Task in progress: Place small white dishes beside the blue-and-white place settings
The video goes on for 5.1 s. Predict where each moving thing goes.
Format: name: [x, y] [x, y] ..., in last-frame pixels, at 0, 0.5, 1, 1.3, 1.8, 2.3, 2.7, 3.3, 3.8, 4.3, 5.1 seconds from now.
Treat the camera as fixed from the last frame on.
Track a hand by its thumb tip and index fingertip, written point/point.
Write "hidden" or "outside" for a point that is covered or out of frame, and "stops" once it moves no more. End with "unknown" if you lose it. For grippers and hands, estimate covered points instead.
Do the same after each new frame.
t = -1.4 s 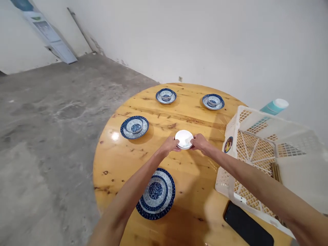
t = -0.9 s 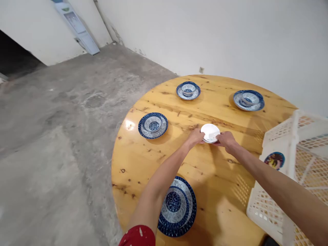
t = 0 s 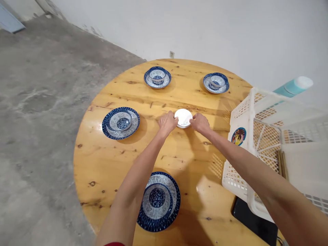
small white dish with teal motif: [183, 118] [184, 116] [186, 131] [198, 184] [202, 208] [197, 210] [198, 213] [200, 217] [200, 217] [200, 217] [197, 215]
left hand: [176, 118]/[173, 118] [175, 118]/[175, 115] [175, 130]/[174, 131] [161, 164]/[161, 164] outside [189, 245]/[190, 241] [186, 243]/[187, 239] outside outside outside outside
right hand: [192, 121]/[192, 120] [193, 121]/[193, 118] [195, 138]/[194, 142] [208, 188]/[205, 190] [213, 215]/[207, 210] [209, 216]/[203, 211] [211, 219]/[206, 217] outside outside outside [200, 233]/[195, 236]

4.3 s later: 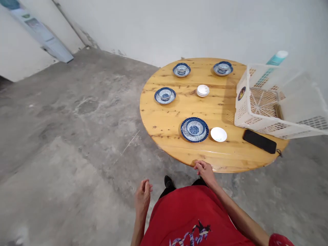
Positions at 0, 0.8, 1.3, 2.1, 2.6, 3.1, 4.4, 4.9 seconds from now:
left hand: [147, 183]/[149, 183] [133, 150]/[134, 151] [140, 132]/[140, 136] [120, 101]/[122, 104] [123, 94]/[124, 98] [143, 84]/[143, 87] [197, 84]/[195, 86] [196, 80]/[193, 82]
right hand: [195, 164]/[193, 164] [219, 137]/[217, 142] [221, 138]/[217, 142] [157, 111]/[158, 114] [148, 110]/[150, 113] [167, 97]/[166, 99] [197, 92]/[196, 93] [198, 88]/[196, 89]

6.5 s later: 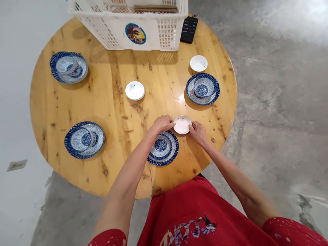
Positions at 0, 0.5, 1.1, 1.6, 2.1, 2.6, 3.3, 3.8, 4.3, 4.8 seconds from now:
small white dish with teal motif: [135, 90] [135, 90] [135, 90] [135, 91] [131, 88] [116, 147] [118, 152] stops
left hand: [174, 125]/[171, 129] [164, 117]/[161, 123] [124, 100]/[126, 105] [125, 96]/[125, 97] [117, 94]/[119, 94] [108, 157]/[109, 159] [110, 162]/[112, 163] [110, 161]/[112, 162] [109, 162]/[112, 162] [98, 205]/[102, 202]
right hand: [190, 126]/[188, 126] [195, 123]/[193, 125] [164, 100]/[163, 102] [141, 91]/[144, 92] [138, 92]/[141, 92] [123, 141]/[125, 142] [123, 148]/[125, 148] [122, 146]/[124, 146] [120, 145]/[124, 142] [139, 167]/[142, 160]

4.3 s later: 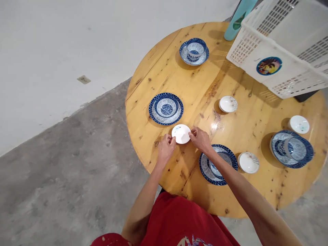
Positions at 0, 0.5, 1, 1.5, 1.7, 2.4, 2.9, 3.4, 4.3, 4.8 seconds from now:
left hand: [174, 138]/[173, 140] [145, 164]/[146, 164] [156, 226]/[158, 226] [129, 233]/[131, 229] [87, 223]/[93, 220] [71, 149]/[77, 151] [94, 93]/[98, 97] [150, 72]/[149, 78] [219, 92]/[216, 95] [220, 96]/[220, 100]
right hand: [191, 133]/[191, 132] [215, 170]/[213, 164] outside/[211, 237] [190, 245]/[186, 235] [157, 221]/[155, 215] [104, 168]/[105, 167] [110, 107]/[109, 107] [144, 88]/[144, 88] unknown

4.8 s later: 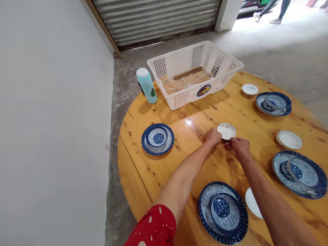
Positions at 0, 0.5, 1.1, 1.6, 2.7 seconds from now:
small white dish with pink pattern: [226, 131] [192, 157] [169, 166] stops
left hand: [220, 134]/[219, 133] [186, 164]/[186, 165] [162, 172]/[164, 174] [164, 173]/[163, 175] [147, 191]/[148, 193]
right hand: [230, 139]/[229, 138] [200, 165]/[199, 161] [176, 173]/[176, 170] [177, 174]/[176, 171] [180, 205]/[181, 200]

